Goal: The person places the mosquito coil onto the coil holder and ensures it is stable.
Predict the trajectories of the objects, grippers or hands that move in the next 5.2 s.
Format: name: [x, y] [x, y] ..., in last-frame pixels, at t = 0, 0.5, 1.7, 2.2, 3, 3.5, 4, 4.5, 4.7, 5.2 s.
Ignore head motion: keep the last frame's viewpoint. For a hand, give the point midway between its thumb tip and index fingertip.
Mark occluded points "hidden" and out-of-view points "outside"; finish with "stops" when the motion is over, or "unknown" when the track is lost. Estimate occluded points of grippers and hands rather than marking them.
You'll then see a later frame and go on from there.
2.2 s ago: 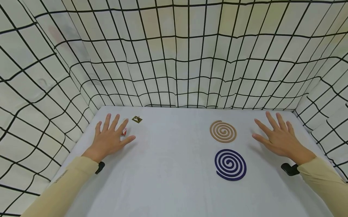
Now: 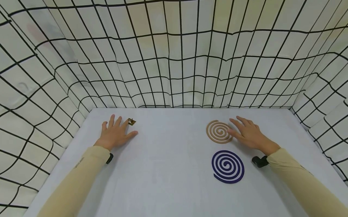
gold metal coil holder: [132, 122] [132, 123] [136, 126] [138, 127] [140, 128] [142, 128] [144, 129] [146, 130] [147, 130] [150, 130]
left hand: [127, 126] [127, 127] [132, 132] [131, 131] unknown
right hand: [222, 125] [219, 127] [215, 128] [214, 129] [214, 131] [212, 130] [211, 128] [211, 127] stops

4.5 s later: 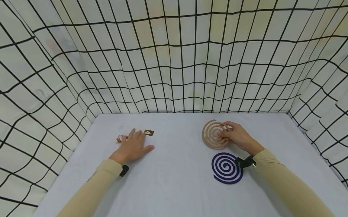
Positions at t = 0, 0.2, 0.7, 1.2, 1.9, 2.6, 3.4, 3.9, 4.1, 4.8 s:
tan mosquito coil: [216, 134] [216, 133] [216, 133] [216, 132] [215, 131] [212, 130] [208, 130] [205, 130] [204, 130] [196, 129]
gold metal coil holder: [149, 133] [150, 133] [153, 133] [155, 133] [158, 134] [161, 134] stops
right hand: [211, 130] [211, 128] [210, 128] [211, 127] [210, 126] [207, 125] [204, 125] [201, 125] [200, 125] [192, 124]

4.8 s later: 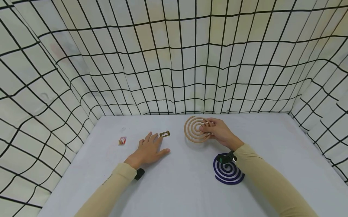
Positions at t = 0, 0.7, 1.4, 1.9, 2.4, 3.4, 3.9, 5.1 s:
tan mosquito coil: [197, 130] [192, 129] [188, 128] [185, 128] [182, 128] [178, 130] [177, 130] [175, 132]
gold metal coil holder: [165, 134] [168, 134] [171, 134] [171, 134] [172, 134] stops
right hand: [193, 124] [188, 124] [184, 123] [181, 122] [178, 123] [174, 123] [173, 124] [171, 125]

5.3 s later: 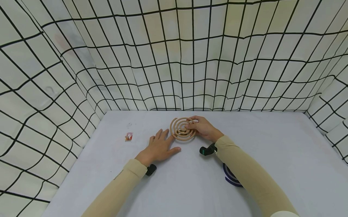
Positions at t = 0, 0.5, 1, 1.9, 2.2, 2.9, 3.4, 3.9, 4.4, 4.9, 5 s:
right hand: [179, 123] [178, 123] [178, 123] [179, 124] [179, 125] [178, 125] [179, 124] [179, 124] [181, 126] [188, 126] [189, 126]

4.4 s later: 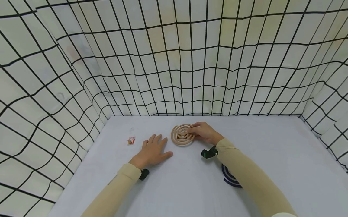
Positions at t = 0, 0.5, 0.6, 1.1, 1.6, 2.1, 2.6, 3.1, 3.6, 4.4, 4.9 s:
left hand: [163, 145] [159, 144] [158, 144] [152, 141] [144, 139] [136, 138] [129, 137] [124, 139] [123, 141] [125, 143] [128, 144]
right hand: [181, 129] [188, 130] [189, 130] [194, 132] [202, 131] [209, 134] [216, 139] [221, 144] [226, 150] [230, 158] [230, 160]

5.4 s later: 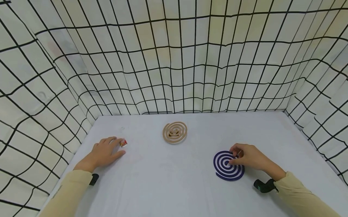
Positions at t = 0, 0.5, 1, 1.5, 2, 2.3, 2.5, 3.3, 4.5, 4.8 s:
purple mosquito coil: [229, 165] [229, 165] [229, 166] [229, 167] [229, 166] [228, 166] [228, 166] [227, 164] [225, 158] [224, 156]
red and white coil holder: [123, 143] [124, 144] [123, 146] [123, 148] [124, 150] [124, 151] [124, 151] [130, 152] [141, 154] [142, 154]
left hand: [118, 146] [117, 147] [117, 148] [117, 150] [118, 153] [119, 155] [119, 155] [125, 156] [135, 158] [136, 158]
right hand: [222, 157] [224, 157] [223, 158] [223, 159] [223, 161] [223, 160] [222, 160] [222, 157] [220, 151] [219, 150]

